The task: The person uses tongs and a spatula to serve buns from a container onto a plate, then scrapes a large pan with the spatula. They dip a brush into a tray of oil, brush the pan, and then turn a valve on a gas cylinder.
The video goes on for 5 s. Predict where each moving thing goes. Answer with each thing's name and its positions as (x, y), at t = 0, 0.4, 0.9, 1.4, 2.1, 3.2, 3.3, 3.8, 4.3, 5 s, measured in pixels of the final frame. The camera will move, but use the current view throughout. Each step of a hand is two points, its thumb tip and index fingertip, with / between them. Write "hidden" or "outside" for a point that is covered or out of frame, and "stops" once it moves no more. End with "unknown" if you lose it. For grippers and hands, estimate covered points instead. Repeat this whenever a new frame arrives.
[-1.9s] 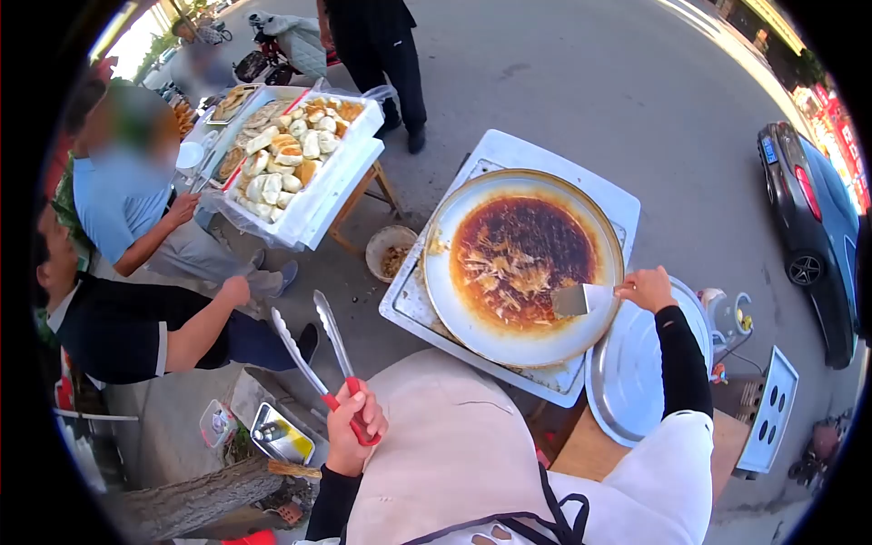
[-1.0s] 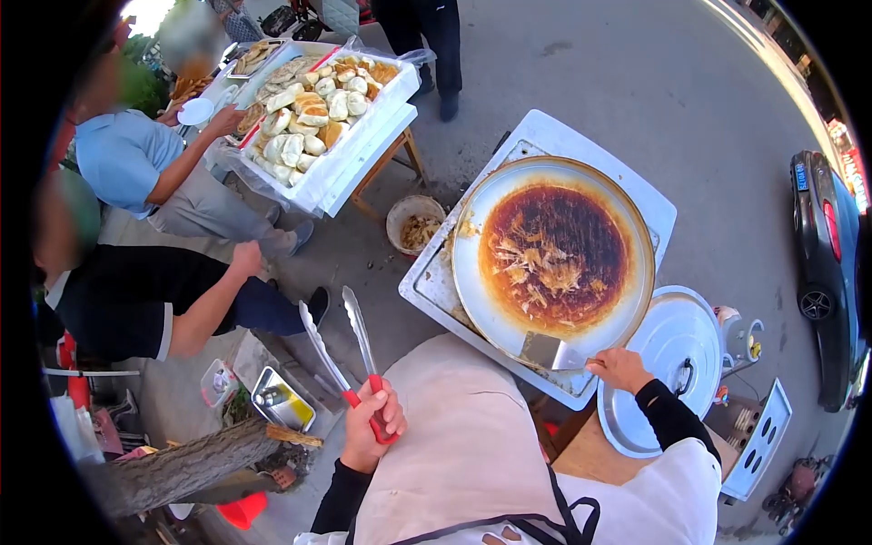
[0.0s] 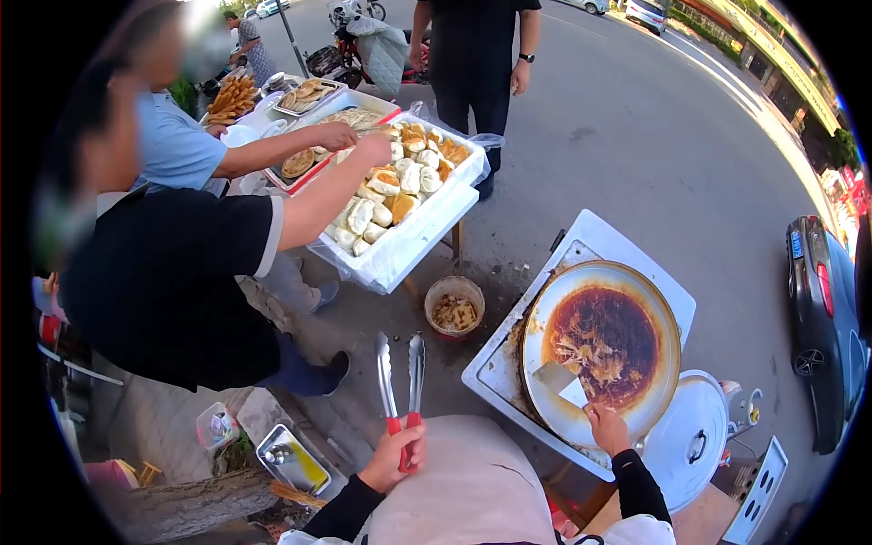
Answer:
metal tongs with red handles: (402, 402) (435, 392) (464, 375) (436, 375) (450, 377) (394, 183) (393, 182) (369, 181) (336, 193) (297, 205)
metal spatula with wooden handle: (570, 390) (564, 338) (572, 321) (520, 291) (581, 419) (568, 401) (567, 399) (568, 402) stops
left hand: (421, 430)/(421, 432) (449, 420)/(450, 422) (467, 397)/(473, 408) (425, 387)/(452, 403) (432, 383)/(460, 403) (398, 217)/(377, 211) (398, 215)/(377, 210) (379, 211)/(367, 217) (349, 224)/(336, 227) (315, 233)/(301, 231)
right hand: (591, 412)/(593, 408) (594, 359)/(596, 354) (598, 339)/(595, 330) (544, 305)/(547, 300) (608, 441)/(609, 435) (593, 427)/(594, 420) stops

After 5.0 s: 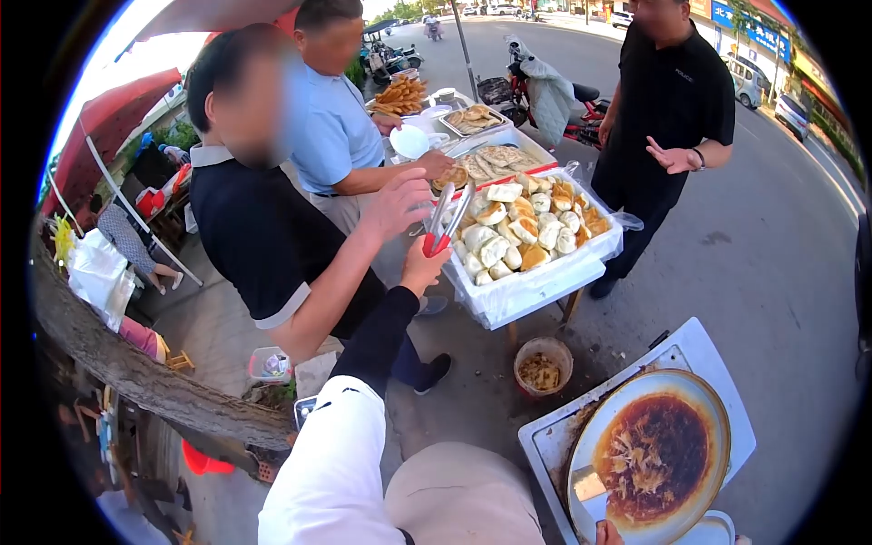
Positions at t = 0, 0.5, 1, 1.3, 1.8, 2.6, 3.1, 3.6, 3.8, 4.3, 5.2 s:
metal tongs with red handles: (444, 221) (406, 234) stops
metal spatula with wooden handle: (593, 497) (593, 495) (592, 498) (591, 498) (590, 501) (602, 509) stops
left hand: (450, 251)/(438, 243) (468, 259)/(452, 248) (529, 454)/(530, 451) (498, 451)/(502, 448) (478, 452)/(482, 449) (460, 449)/(464, 447) (445, 452)/(448, 450) (443, 451)/(444, 449) (443, 451)/(445, 449) (446, 451)/(449, 449) (454, 452)/(457, 450)
right hand: (602, 531)/(607, 524) (602, 530)/(603, 527) (598, 530)/(601, 526) (596, 531)/(599, 525) (591, 536)/(595, 529) outside/(602, 533) (607, 534)/(611, 528) (606, 532)/(610, 527) (609, 531)/(609, 525) (609, 531)/(609, 525) (603, 534)/(604, 532)

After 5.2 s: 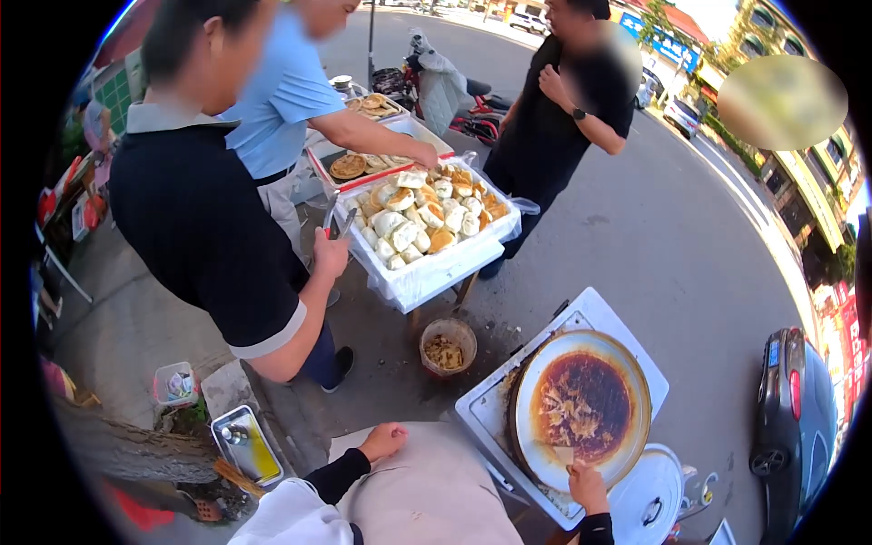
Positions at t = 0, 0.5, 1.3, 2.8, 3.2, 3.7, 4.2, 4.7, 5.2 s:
metal spatula with wooden handle: (567, 458) (557, 441) (550, 414) (568, 362) (556, 397) (577, 416) (566, 374) (552, 401) (558, 367)
left hand: (405, 437)/(406, 435) (461, 490)/(457, 490) (463, 495)/(455, 502) (459, 492)/(451, 499) (468, 490)/(455, 498) (456, 497)/(453, 501) (462, 497)/(459, 500) stops
right hand: (573, 475)/(573, 473) (563, 472)/(565, 462) (566, 449)/(567, 433) (568, 397)/(561, 399) (566, 430)/(556, 429) (593, 442)/(594, 430) (586, 398)/(586, 387) (583, 417)/(578, 407) (586, 389)/(584, 377)

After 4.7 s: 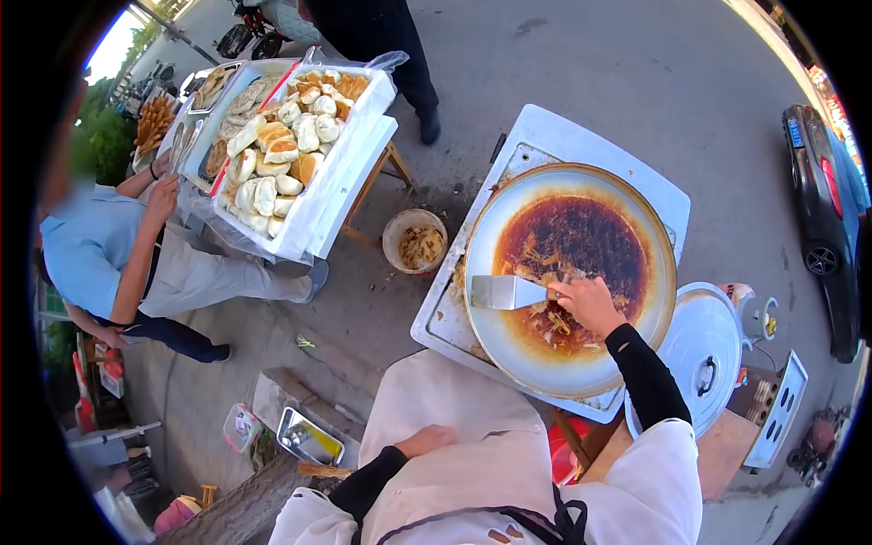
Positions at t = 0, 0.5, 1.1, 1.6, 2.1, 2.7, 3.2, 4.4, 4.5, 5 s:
metal spatula with wooden handle: (516, 292) (491, 256) (640, 365) (530, 318) (513, 285) (473, 221) (509, 360) (330, 456) (321, 461) (295, 490)
straw brush: (323, 470) (323, 470) (323, 470) (323, 470) (323, 470) (323, 470) (323, 470) (320, 470) (316, 475) (307, 503)
left hand: (457, 438)/(453, 444) (453, 446)/(456, 446) (457, 437)/(453, 446) (455, 437)/(453, 447) (458, 443)/(456, 448) (455, 452)/(456, 457) (430, 510)/(441, 508) (342, 464)/(344, 470) (338, 471)/(340, 476) (333, 511)/(321, 511)
right hand: (566, 300)/(556, 287) (547, 271)/(536, 256) (672, 368)/(671, 363) (571, 332)/(571, 325) (559, 285)/(553, 280) (526, 246)/(522, 230) (546, 387)/(545, 375) (350, 460)/(349, 453) (339, 462)/(338, 456) (303, 481)/(299, 477)

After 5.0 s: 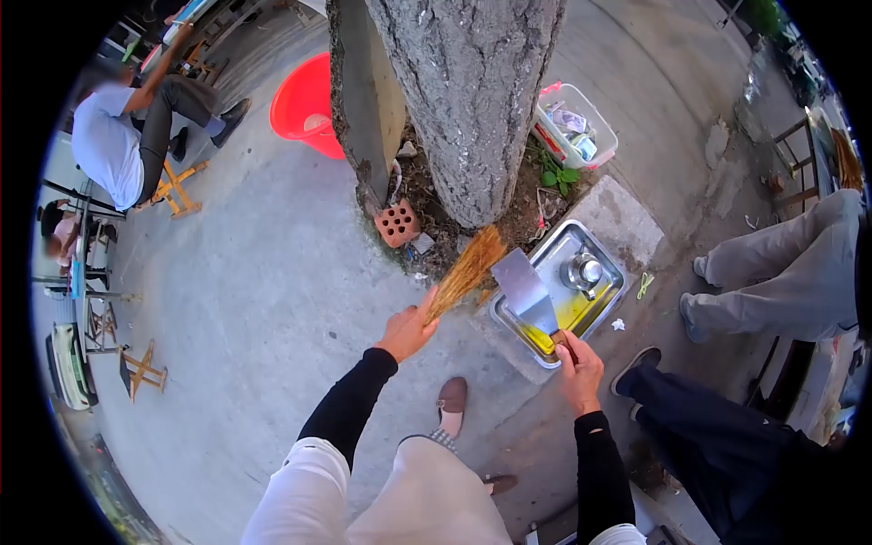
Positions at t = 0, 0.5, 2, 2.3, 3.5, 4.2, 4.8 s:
metal spatula with wooden handle: (531, 300) (502, 297) (552, 334) stops
straw brush: (463, 275) (487, 299) (518, 289) (517, 302) stops
small steel oil pot: (582, 272) (582, 272) (582, 269) (605, 313) outside outside outside
left hand: (436, 329)/(432, 292) (454, 357)/(450, 319) (526, 336)/(497, 316) (477, 371)/(453, 348) (513, 528)/(529, 510) (458, 527)/(464, 511) (538, 529)/(547, 507)
right hand: (560, 346)/(565, 333) (533, 341)/(513, 351) (587, 289)/(581, 302) (608, 348)/(598, 349) outside outside outside

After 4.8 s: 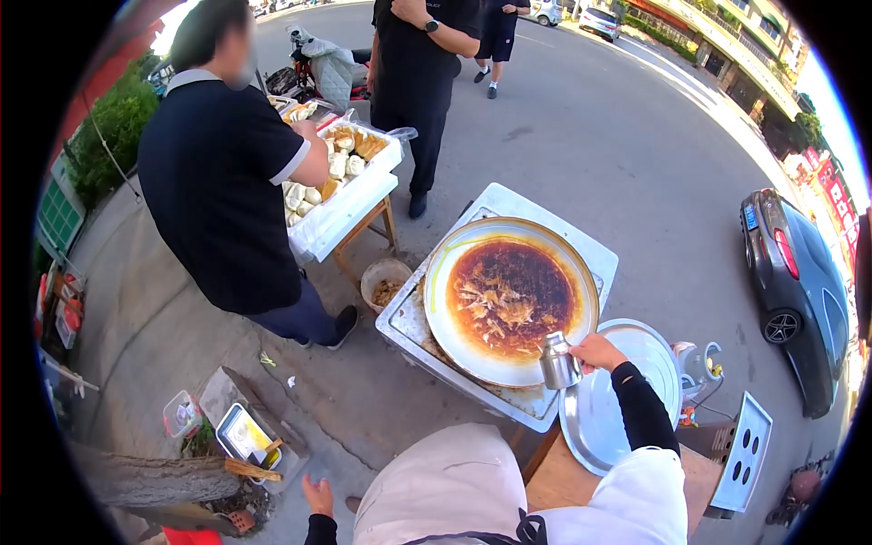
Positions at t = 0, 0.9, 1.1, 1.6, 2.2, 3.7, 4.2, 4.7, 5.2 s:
small steel oil pot: (559, 361) (570, 341) (586, 326) (410, 347) (247, 433) hidden hidden hidden hidden
left hand: (323, 483)/(309, 476) (330, 493)/(313, 486) (332, 492)/(316, 487) (347, 539)/(333, 541) (332, 541)/(329, 538) outside outside outside outside
right hand: (572, 349)/(582, 362) (589, 335)/(594, 352) (600, 329)/(598, 346) (430, 362)/(438, 376) (255, 436)/(262, 442) outside outside outside outside

